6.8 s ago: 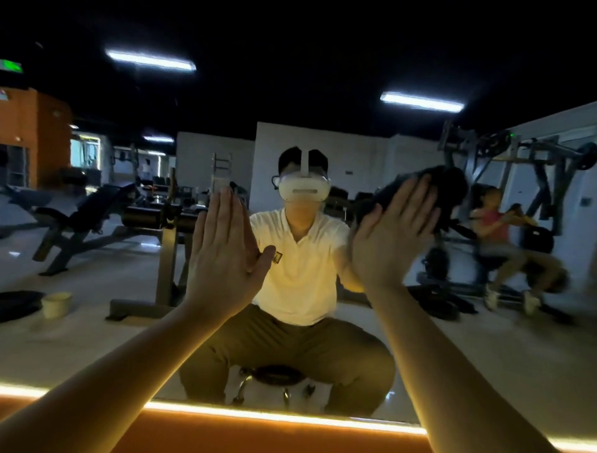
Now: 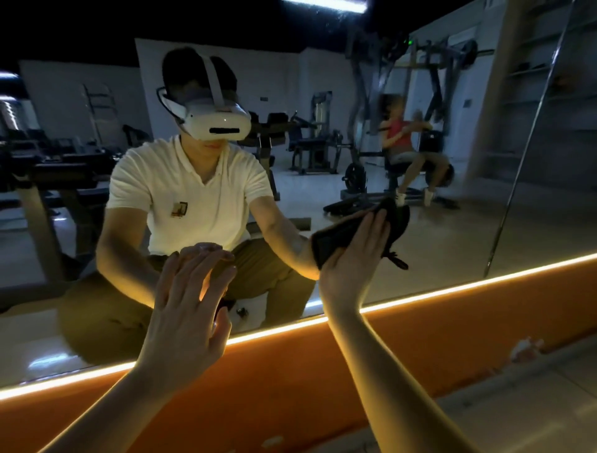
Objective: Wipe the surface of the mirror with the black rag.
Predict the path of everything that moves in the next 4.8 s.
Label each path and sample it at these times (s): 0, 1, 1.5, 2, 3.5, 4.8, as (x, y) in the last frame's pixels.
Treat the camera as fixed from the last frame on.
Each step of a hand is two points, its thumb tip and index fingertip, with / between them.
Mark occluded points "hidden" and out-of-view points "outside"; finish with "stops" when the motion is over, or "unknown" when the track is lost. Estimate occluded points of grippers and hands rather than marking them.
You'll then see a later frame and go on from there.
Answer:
black rag: (359, 235) (330, 162) (407, 135) (295, 72) outside outside
left hand: (223, 300)/(223, 259) (259, 240)/(246, 179) (304, 164)/(275, 88) (257, 126)/(251, 64) (314, 11)/outside outside
right hand: (352, 242)/(381, 215) (309, 177)/(345, 140) (393, 154)/(419, 113) (276, 115)/(287, 55) outside outside

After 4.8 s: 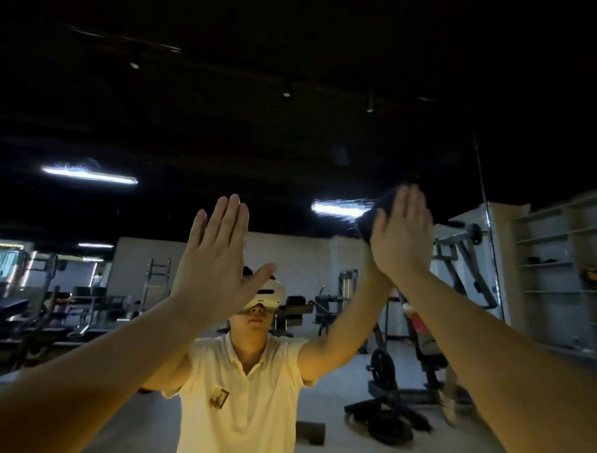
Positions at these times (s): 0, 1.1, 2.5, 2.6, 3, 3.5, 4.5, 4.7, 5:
black rag: (384, 213) (440, 243) (349, 292) (346, 309) (433, 265) (422, 345) (500, 365) (445, 396) outside
left hand: (274, 259)/(241, 205) (360, 280)/(324, 229) (342, 346)/(314, 297) (339, 364)/(319, 311) (344, 374)/(316, 316) (371, 403)/(350, 346) (378, 452)/(355, 390) outside/(356, 393) outside/(350, 426)
right hand: (383, 210)/(408, 188) (432, 248)/(452, 222) (339, 314)/(341, 269) (342, 351)/(330, 304) (424, 277)/(441, 245) (412, 380)/(411, 330) (490, 388)/(504, 349) (424, 423)/(445, 378) outside/(395, 442)

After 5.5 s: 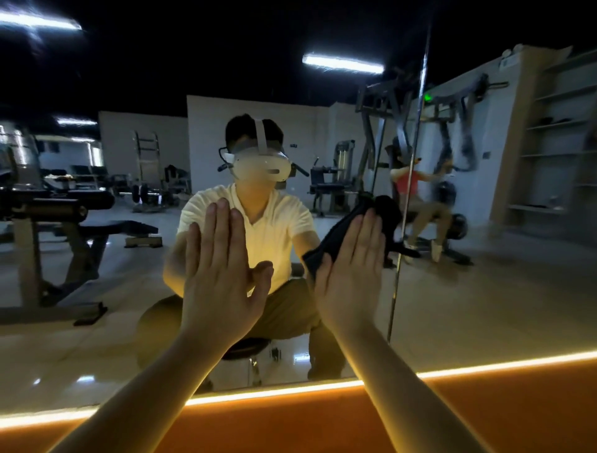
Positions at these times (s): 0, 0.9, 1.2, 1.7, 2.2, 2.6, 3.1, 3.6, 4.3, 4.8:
black rag: (354, 235) (264, 281) (281, 312) (319, 302) (308, 349) (320, 357) (270, 378) (384, 364) (398, 354) (374, 346)
left hand: (266, 262)/(231, 212) (199, 315)/(187, 272) (222, 323)/(205, 280) (229, 324)/(212, 282) (220, 327)/(210, 283) (231, 324)/(218, 284) (241, 339)/(236, 294) (273, 338)/(270, 296) (280, 340)/(275, 297) (285, 335)/(281, 292)
right hand: (331, 250)/(362, 219) (236, 315)/(252, 273) (283, 335)/(271, 303) (307, 323)/(320, 284) (314, 375)/(302, 345) (322, 374)/(331, 342) (279, 379)/(282, 361) (398, 376)/(402, 362) (400, 362)/(411, 347) (372, 351)/(383, 331)

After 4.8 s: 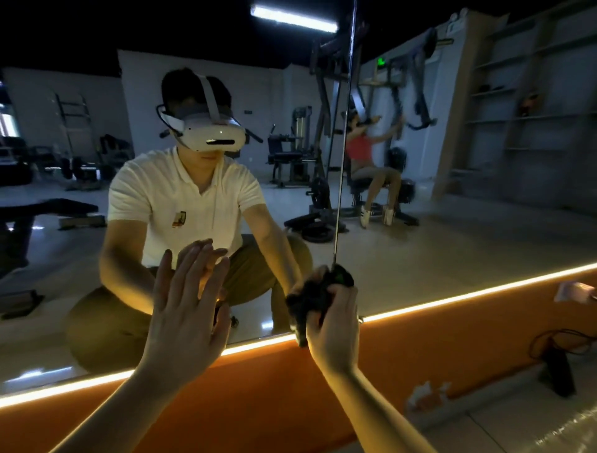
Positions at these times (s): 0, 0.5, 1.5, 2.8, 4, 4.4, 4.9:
black rag: (317, 299) (343, 179) (351, 118) outside (425, 40) (420, 96) (407, 104)
left hand: (226, 297)/(219, 255) (275, 190)/(264, 134) (284, 136)/(273, 76) (364, 43)/outside (344, 118)/(317, 61) (356, 130)/(314, 76) (348, 148)/(318, 88)
right hand: (316, 304)/(325, 285) (344, 175)/(364, 149) (323, 146)/(351, 104) outside (401, 56)/(424, 16) (404, 125)/(414, 79) (384, 125)/(408, 87)

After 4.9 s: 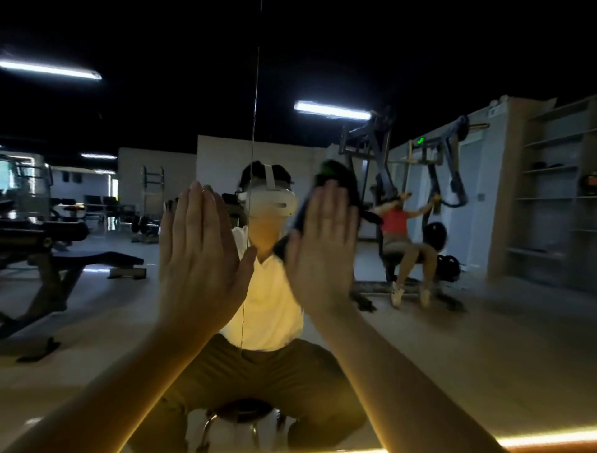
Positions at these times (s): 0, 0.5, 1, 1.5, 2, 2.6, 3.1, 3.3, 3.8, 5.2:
black rag: (322, 205) (407, 255) (277, 287) (425, 323) (248, 381) (285, 371) (349, 404) (381, 399) (381, 389) (461, 330)
left hand: (251, 249)/(204, 194) (266, 286)/(211, 236) (221, 305)/(187, 263) (259, 335)/(199, 284) (225, 360)/(195, 318) (237, 363)/(203, 317) (266, 371)/(249, 326) (273, 374)/(260, 328) (295, 380)/(285, 331) (336, 328)/(317, 278)
right hand: (296, 226)/(323, 189) (389, 274)/(407, 240) (246, 320)/(262, 275) (413, 331)/(440, 309) (241, 427)/(230, 387) (259, 412)/(269, 368) (337, 439)/(341, 393) (357, 428)/(381, 383) (356, 423)/(375, 376) (441, 325)/(474, 315)

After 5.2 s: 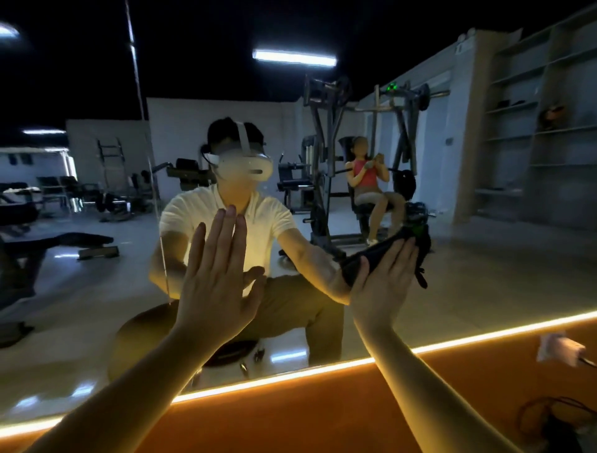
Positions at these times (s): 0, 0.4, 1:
black rag: (387, 257) (301, 230) (379, 140)
left hand: (261, 266)/(236, 221) (259, 264)/(234, 217) (290, 185)/(260, 138)
right hand: (368, 255)/(400, 243) (289, 264)/(288, 222) (356, 157)/(387, 122)

